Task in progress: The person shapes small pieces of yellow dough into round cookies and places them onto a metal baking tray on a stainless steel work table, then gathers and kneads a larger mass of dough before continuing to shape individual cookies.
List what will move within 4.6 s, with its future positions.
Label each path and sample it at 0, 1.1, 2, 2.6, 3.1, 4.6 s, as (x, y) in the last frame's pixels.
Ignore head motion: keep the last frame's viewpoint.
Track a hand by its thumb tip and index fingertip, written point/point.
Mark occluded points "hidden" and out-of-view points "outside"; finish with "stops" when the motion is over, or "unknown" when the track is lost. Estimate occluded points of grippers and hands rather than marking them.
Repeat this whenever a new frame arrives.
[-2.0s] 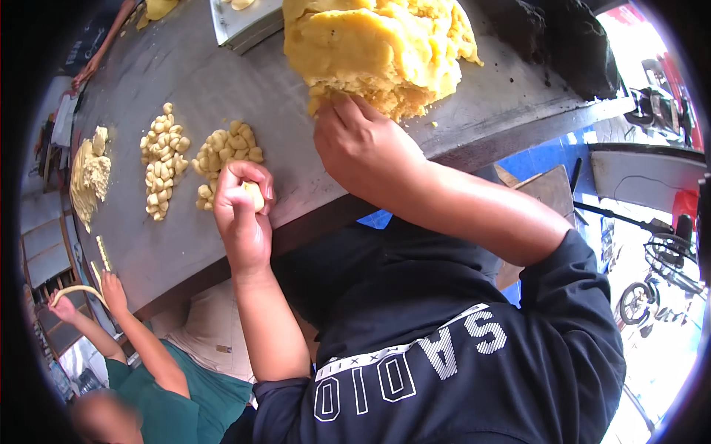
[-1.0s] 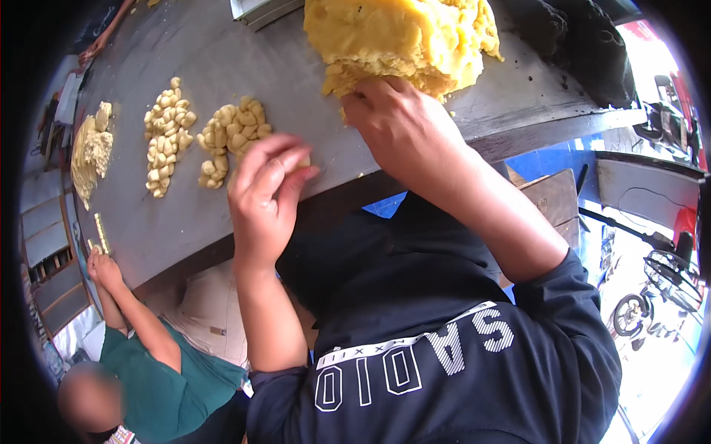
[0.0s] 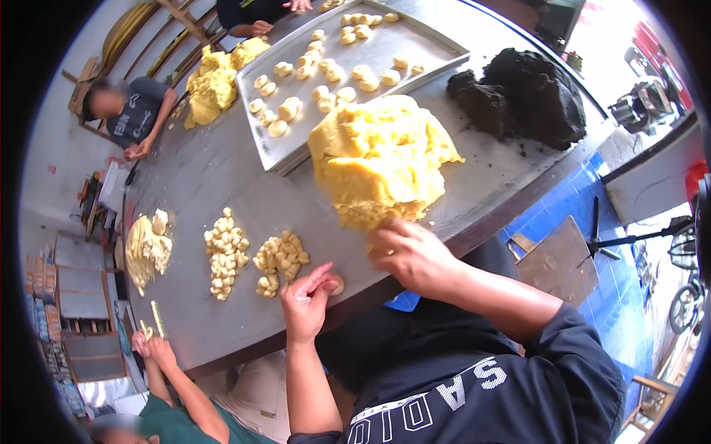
small lump of yellow dough: (373, 246) (368, 260) (405, 257) (382, 251) (374, 239) (368, 260)
left hand: (332, 282)/(327, 263) (325, 259)/(318, 262) (273, 301)/(269, 295) (283, 303)/(274, 297) (317, 297)/(310, 283) (306, 292)/(303, 292)
right hand: (385, 271)/(378, 263) (390, 268)/(375, 265) (424, 256)/(407, 253) (390, 265)/(381, 253) (382, 254)/(374, 247) (384, 266)/(378, 260)

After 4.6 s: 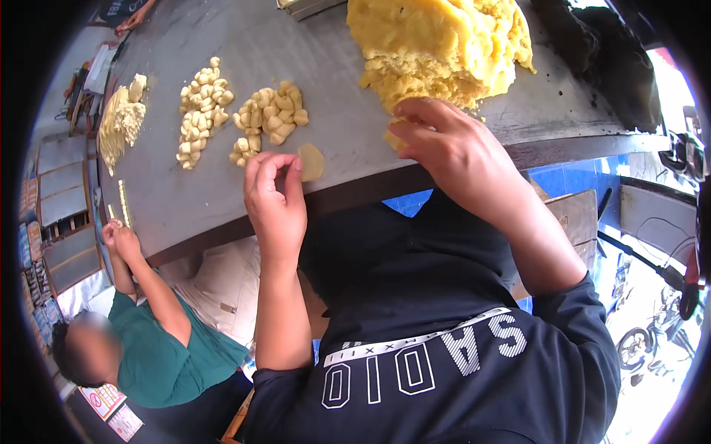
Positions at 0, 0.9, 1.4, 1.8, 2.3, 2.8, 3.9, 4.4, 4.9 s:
pale round dough piece: (310, 162) (332, 160) (330, 186) (296, 164) (313, 151) (335, 147) (327, 161) (325, 161) hidden
small lump of yellow dough: (396, 134) (340, 158) hidden hidden hidden hidden hidden hidden hidden
small lump of yellow dough: hidden hidden hidden hidden hidden hidden (409, 110) (396, 125) (404, 120)
left hand: (297, 161)/(293, 161) (365, 165)/(347, 140) (376, 184)/(349, 173) (325, 156)/(320, 165) (330, 143)/(332, 151) (333, 148)/(331, 100) (316, 159)/(316, 154) (318, 134)/(312, 132) (282, 118)/(262, 132)
right hand: (415, 150)/(409, 138) (364, 182)/(354, 166) (353, 164)/(331, 121) (403, 124)/(402, 122) (393, 126)/(397, 120) (397, 118)/(399, 112) (410, 136)/(401, 119) (416, 147)/(403, 137) (423, 141)/(409, 127)

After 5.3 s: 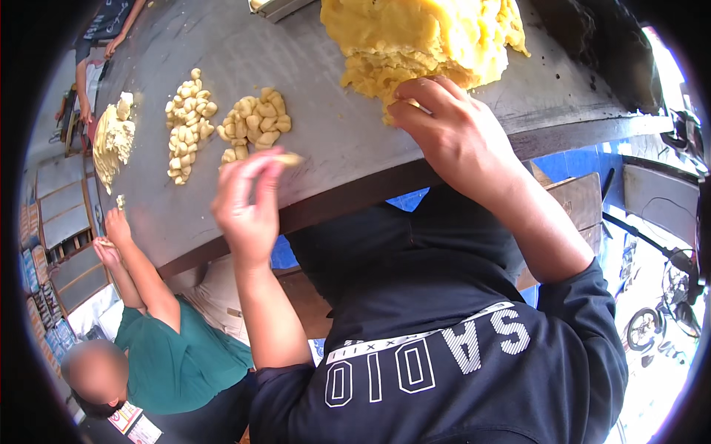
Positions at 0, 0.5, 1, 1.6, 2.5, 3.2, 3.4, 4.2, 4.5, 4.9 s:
pale round dough piece: (288, 159) (302, 161) (303, 162) (305, 164) (318, 125) (321, 165) (330, 176) (312, 155) (331, 173) (321, 168)
small lump of yellow dough: (394, 112) (407, 123) (395, 119) (409, 117) (328, 125) (325, 165) hidden hidden hidden hidden
left hand: (273, 160)/(269, 153) (305, 178)/(300, 156) (360, 89)/(343, 104) (288, 161)/(282, 166) (312, 138)/(307, 107) (373, 174)/(333, 151) (385, 207)/(353, 160) (359, 168)/(330, 149) (384, 190)/(347, 161) (314, 150)/(309, 169)
right hand: (405, 132)/(398, 112) (406, 132)/(414, 124) (415, 130)/(417, 125) (415, 138)/(402, 120) (350, 140)/(335, 124) (355, 192)/(343, 180) (341, 168)/(328, 140) (380, 135)/(385, 127) (356, 175)/(356, 139) (479, 116)/(472, 94)

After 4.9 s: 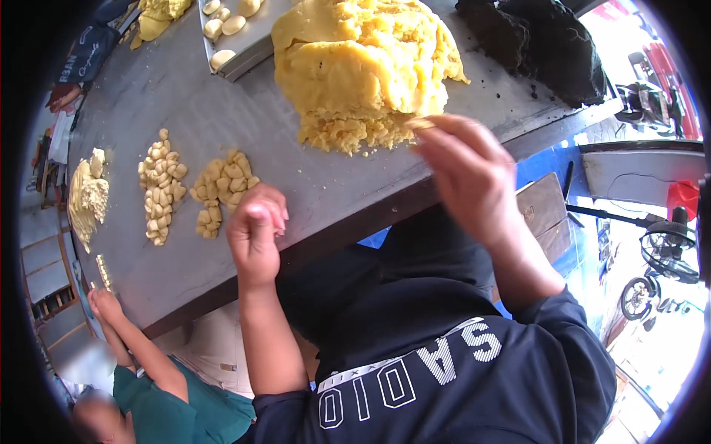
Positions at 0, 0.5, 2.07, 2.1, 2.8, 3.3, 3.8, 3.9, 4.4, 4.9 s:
small lump of yellow dough: hidden (349, 161) (308, 191) (318, 181) (363, 163) (341, 159) (347, 172) (358, 165) hidden hidden
left hand: (280, 207)/(278, 224) (278, 199)/(286, 221) (282, 229)/(266, 198) (282, 229)/(266, 200) (280, 224)/(271, 223) (281, 190)/(272, 193) (235, 180)/(217, 173) (247, 182)/(234, 183) (265, 207)/(254, 194) (274, 228)/(266, 211)
right hand: (423, 153)/(414, 135) (379, 178)/(357, 164) (341, 209)/(332, 204) (350, 201)/(339, 195) (380, 184)/(365, 170) (366, 181)/(356, 176) (365, 192)/(357, 184) (371, 188)/(363, 178) (339, 185)/(347, 178) (345, 186)/(351, 177)

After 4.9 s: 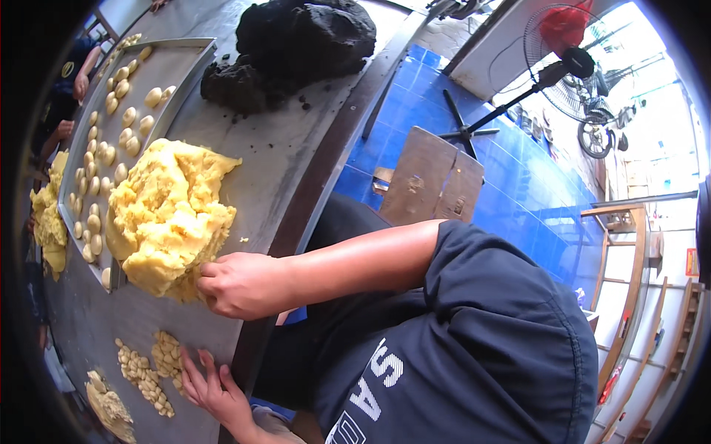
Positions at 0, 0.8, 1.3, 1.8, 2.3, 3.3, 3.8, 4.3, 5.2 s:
pale round dough piece: hidden (206, 362) (209, 355) (195, 337) (207, 351) (198, 359) (219, 356) (216, 362) (191, 387)
small lump of yellow dough: hidden (205, 293) (215, 300) (203, 331) (208, 354) hidden hidden hidden hidden
left hand: (216, 365)/(204, 356) (150, 317)/(164, 317) (204, 360)/(201, 361) (187, 344)/(175, 328) (231, 332)/(210, 334) (179, 356)/(202, 346) (244, 342)/(220, 347) (233, 344)/(221, 352) (193, 378)/(200, 379)
right hand: (226, 312)/(225, 302) (228, 314)/(223, 302) (238, 307)/(222, 305) (220, 333)/(206, 331) (227, 353)/(215, 353) (226, 303)/(222, 302) (217, 339)/(214, 336) (218, 321)/(193, 310) (214, 308)/(206, 298)

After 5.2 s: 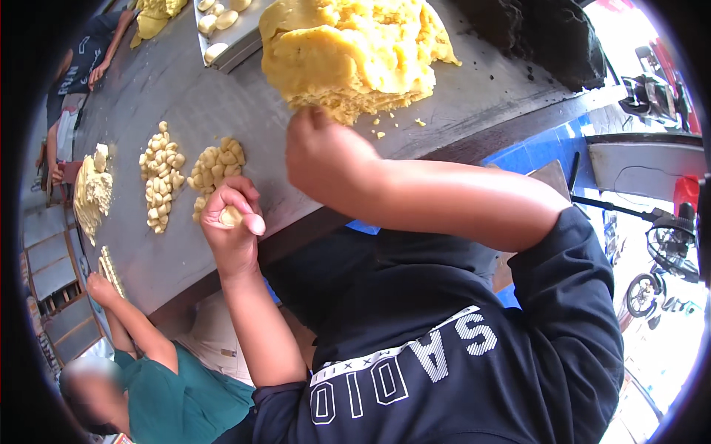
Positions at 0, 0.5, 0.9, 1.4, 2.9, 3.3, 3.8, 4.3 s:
pale round dough piece: (230, 216) (326, 152) (248, 182) (291, 191) (285, 207) (288, 208) (289, 205) hidden
small lump of yellow dough: hidden (390, 134) (330, 167) (369, 151) (345, 150) (346, 145) (329, 122) (356, 144)
left hand: (247, 208)/(246, 216) (267, 119)/(317, 146) (263, 174)/(263, 161) (286, 183)/(273, 150) (284, 216)/(274, 199) (280, 188)/(276, 187) (280, 175)/(278, 176) (232, 184)/(214, 187)
right hand: (323, 159)/(324, 144) (396, 149)/(384, 130) (359, 183)/(338, 179) (391, 180)/(372, 173) (361, 155)/(347, 143) (358, 169)/(350, 158) (344, 160)/(341, 154) (369, 161)/(359, 151)

